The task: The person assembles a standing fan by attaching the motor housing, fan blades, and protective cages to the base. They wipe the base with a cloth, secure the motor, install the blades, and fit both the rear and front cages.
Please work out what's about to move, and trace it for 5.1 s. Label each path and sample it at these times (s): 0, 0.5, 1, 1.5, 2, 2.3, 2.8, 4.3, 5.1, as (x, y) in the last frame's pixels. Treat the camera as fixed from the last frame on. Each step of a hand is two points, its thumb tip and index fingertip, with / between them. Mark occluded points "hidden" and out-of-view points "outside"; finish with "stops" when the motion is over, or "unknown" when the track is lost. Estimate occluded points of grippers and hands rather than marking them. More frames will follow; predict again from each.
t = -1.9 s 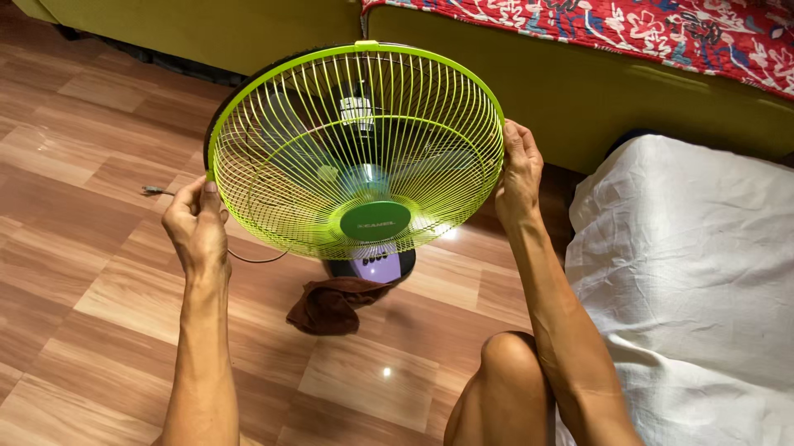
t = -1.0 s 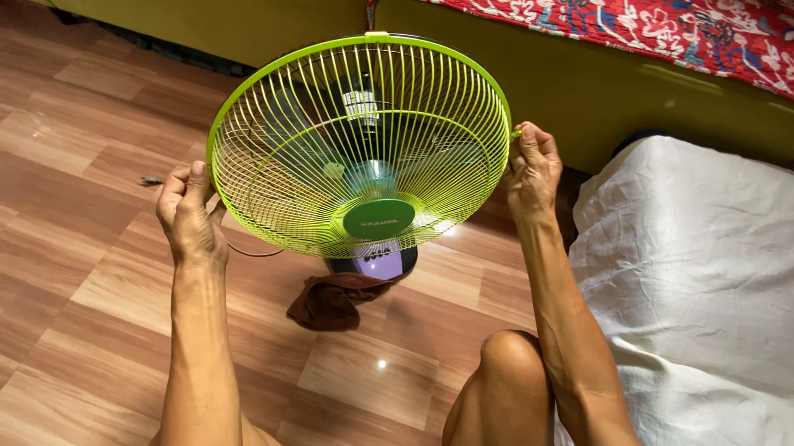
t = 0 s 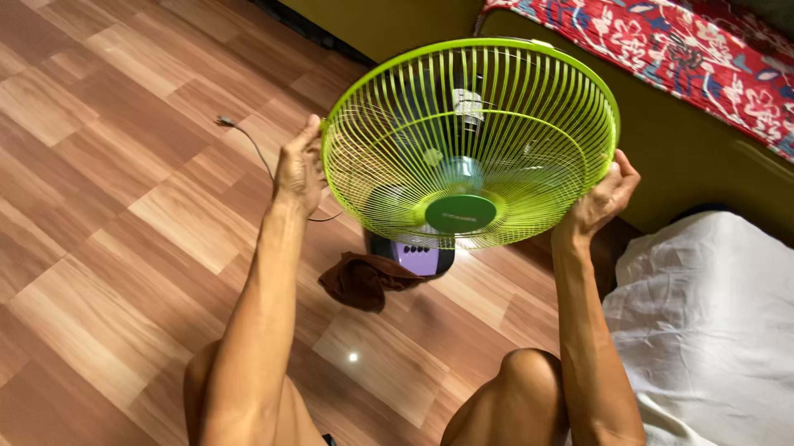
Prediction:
green front fan cage: (469, 146) (464, 144) (463, 148) (453, 147) (448, 146) (466, 154) (474, 160) (458, 140) (456, 137)
black and purple fan body: (457, 176) (454, 177) (457, 176) (446, 176) (443, 176) (458, 177) (465, 171) (453, 166) (447, 157)
brown cloth: (363, 279) (363, 279) (363, 279) (363, 279) (363, 279) (363, 279) (359, 277) (487, 263) (533, 151)
left hand: (314, 118)/(327, 136) (305, 119)/(332, 130) (315, 141)/(325, 143) (321, 124)/(315, 109) (308, 132)/(316, 121) (322, 145)/(338, 142) (342, 117)/(355, 106) (324, 100)/(337, 102) (320, 104)/(335, 118)
right hand: (618, 167)/(612, 154) (615, 182)/(593, 178) (522, 216)/(498, 225) (493, 228)/(482, 238) (507, 221)/(489, 227) (449, 263)/(440, 273) (395, 228)/(367, 221) (513, 249)/(514, 245) (477, 149)/(525, 129)

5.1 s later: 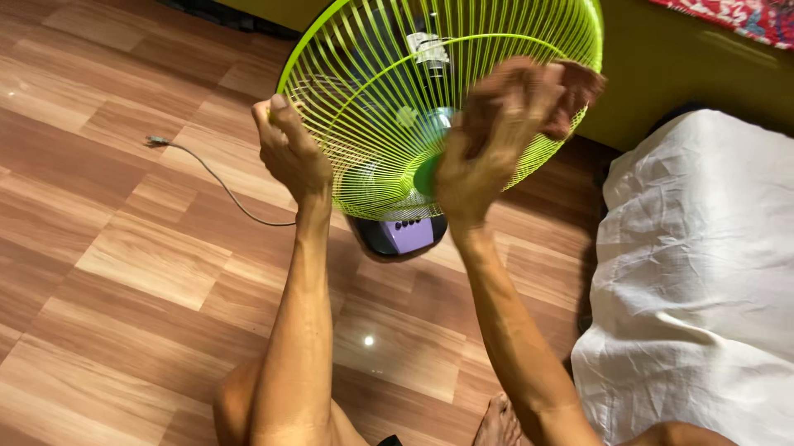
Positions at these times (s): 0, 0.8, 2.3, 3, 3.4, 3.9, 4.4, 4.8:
green front fan cage: (437, 104) (443, 101) (520, 121) (517, 113) (499, 102) (463, 98) (475, 95) (469, 98)
black and purple fan body: (429, 130) (430, 131) (497, 144) (506, 131) (492, 117) (463, 116) (465, 108) (461, 116)
brown cloth: (531, 99) (372, 21) outside outside outside (587, 89) (514, 166) (491, 173)
left hand: (272, 105)/(293, 116) (276, 104)/(288, 115) (445, 88)/(418, 83) (465, 177)/(394, 172) (402, 182)/(379, 185) (362, 167)/(351, 169) (362, 167)/(363, 166) (363, 168)/(358, 166)
right hand: (465, 112)/(516, 77) (344, 70)/(310, 31) (510, 127)/(511, 87) (592, 14)/(577, 13) outside (533, 119)/(526, 108) (506, 167)/(502, 166) (447, 221)/(457, 211)

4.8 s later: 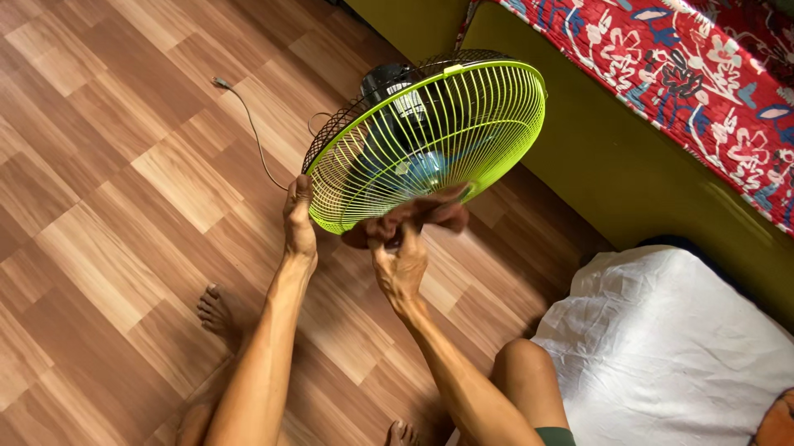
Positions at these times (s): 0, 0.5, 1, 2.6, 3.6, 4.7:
green front fan cage: (424, 149) (420, 143) (412, 136) (407, 158) (418, 150) (457, 127)
black and purple fan body: (412, 161) (409, 159) (406, 149) (391, 166) (399, 163) (457, 147)
brown cloth: (409, 219) (358, 220) (469, 196) (403, 75) hidden (556, 117)
left hand: (301, 180)/(318, 171) (292, 183)/(310, 175) (283, 168)/(296, 157) (290, 188)/(306, 181) (289, 175)/(308, 174) (495, 42)/(455, 31)
right hand: (380, 239)/(392, 235) (326, 237)/(343, 226) (483, 180)/(474, 178) (385, 64)/(391, 62) unknown

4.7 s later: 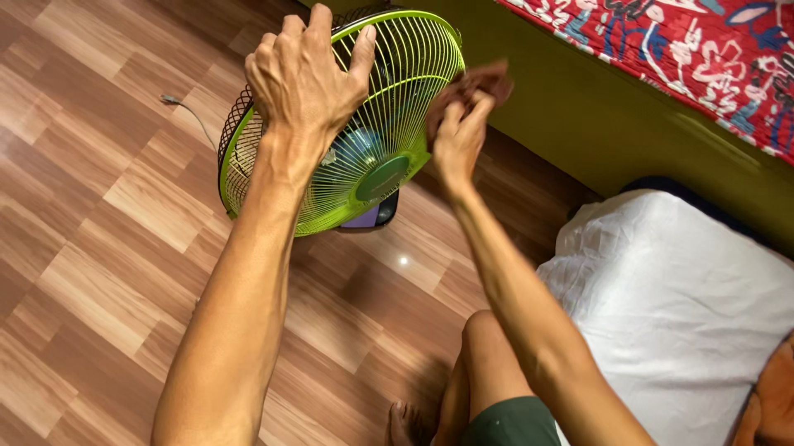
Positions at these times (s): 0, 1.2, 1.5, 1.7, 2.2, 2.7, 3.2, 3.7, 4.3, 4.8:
green front fan cage: (350, 130) (338, 135) (327, 145) (318, 151) (277, 147) (263, 142) (281, 152) (312, 147) (297, 156) (286, 147)
black and purple fan body: (355, 151) (333, 158) (318, 165) (306, 177) (261, 168) (242, 159) (259, 164) (288, 157) (274, 164) (261, 152)
brown cloth: (470, 95) (374, 222) (360, 246) (352, 279) (320, 263) (334, 268) (289, 247) (321, 234) (302, 242) (323, 218)
left hand: (361, 33)/(320, 28) (367, 45)/(323, 38) (365, 48)/(321, 42) (357, 56)/(319, 64) (183, 178)/(184, 120) (163, 164)/(180, 124) (160, 162)/(184, 122) (186, 154)/(213, 122) (194, 151)/(219, 147) (189, 145)/(212, 140)
right hand: (457, 104)/(467, 95) (367, 222)/(364, 216) (323, 243)/(316, 246) (321, 246)/(319, 246) (331, 262)/(326, 254) (335, 264)/(349, 258) (310, 231)/(293, 232) (338, 210)/(324, 202) (323, 234)/(321, 228) (321, 209)/(344, 206)

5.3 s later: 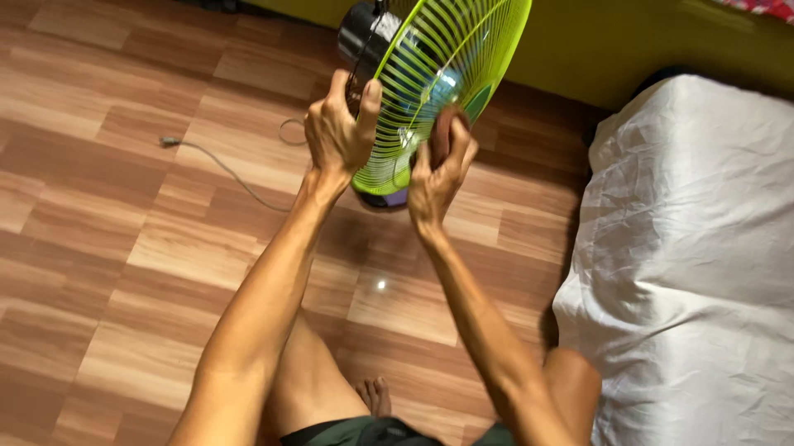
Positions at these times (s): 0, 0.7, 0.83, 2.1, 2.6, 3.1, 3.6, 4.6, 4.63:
green front fan cage: (444, 77) (461, 75) (466, 71) (473, 74) (483, 62) (472, 54) (448, 74) (434, 99) (435, 99)
black and purple fan body: (419, 92) (440, 102) (442, 95) (465, 102) (476, 90) (470, 81) (448, 101) (441, 126) (441, 127)
brown cloth: (444, 134) (431, 75) (427, 93) (510, 90) (551, 49) outside (565, 34) (572, 81) (573, 84)
left hand: (373, 83)/(360, 89) (375, 53)/(346, 23) (389, 7)/outside (386, 13)/(383, 21) (388, 10)/(381, 9) (383, 6)/(374, 7) (336, 60)/(321, 69) (277, 110)/(303, 139) (280, 113)/(306, 137)
right hand: (416, 146)/(443, 123) (429, 85)/(428, 55) (421, 109)/(414, 83) (491, 103)/(514, 74) (534, 67)/(557, 36) (557, 8)/outside outside (581, 19)/(568, 42) (583, 19)/(570, 40)

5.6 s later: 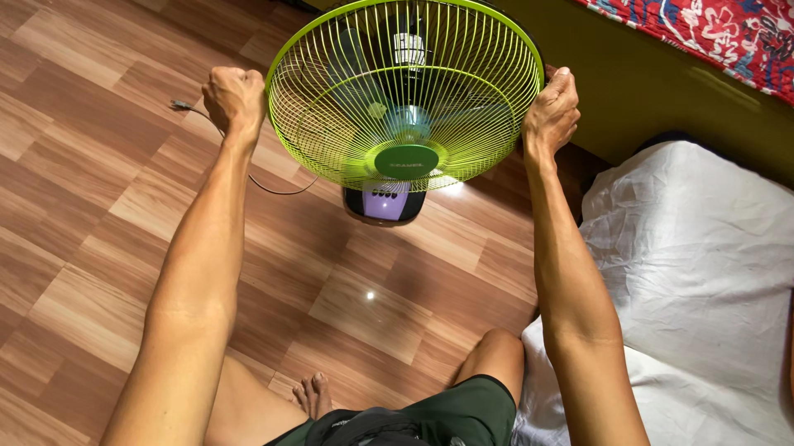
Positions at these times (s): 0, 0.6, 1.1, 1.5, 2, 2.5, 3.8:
green front fan cage: (404, 99) (410, 88) (402, 87) (396, 83) (381, 73) (384, 82) (394, 87)
black and purple fan body: (407, 126) (411, 117) (405, 115) (403, 109) (391, 102) (393, 112) (403, 97)
brown cloth: hidden hidden hidden (526, 102) (450, 175) (438, 183) (456, 194)
left hand: (245, 78)/(247, 90) (296, 130)/(317, 148) (308, 140)/(331, 155) (307, 149)/(333, 158) (302, 141)/(330, 147) (305, 140)/(331, 144) (246, 127)/(269, 122)
right hand: (568, 70)/(551, 71) (567, 67)/(553, 72) (553, 53)/(542, 59) (557, 64)/(536, 64) (466, 133)/(455, 145) (444, 150)/(437, 160) (485, 162)/(482, 159)

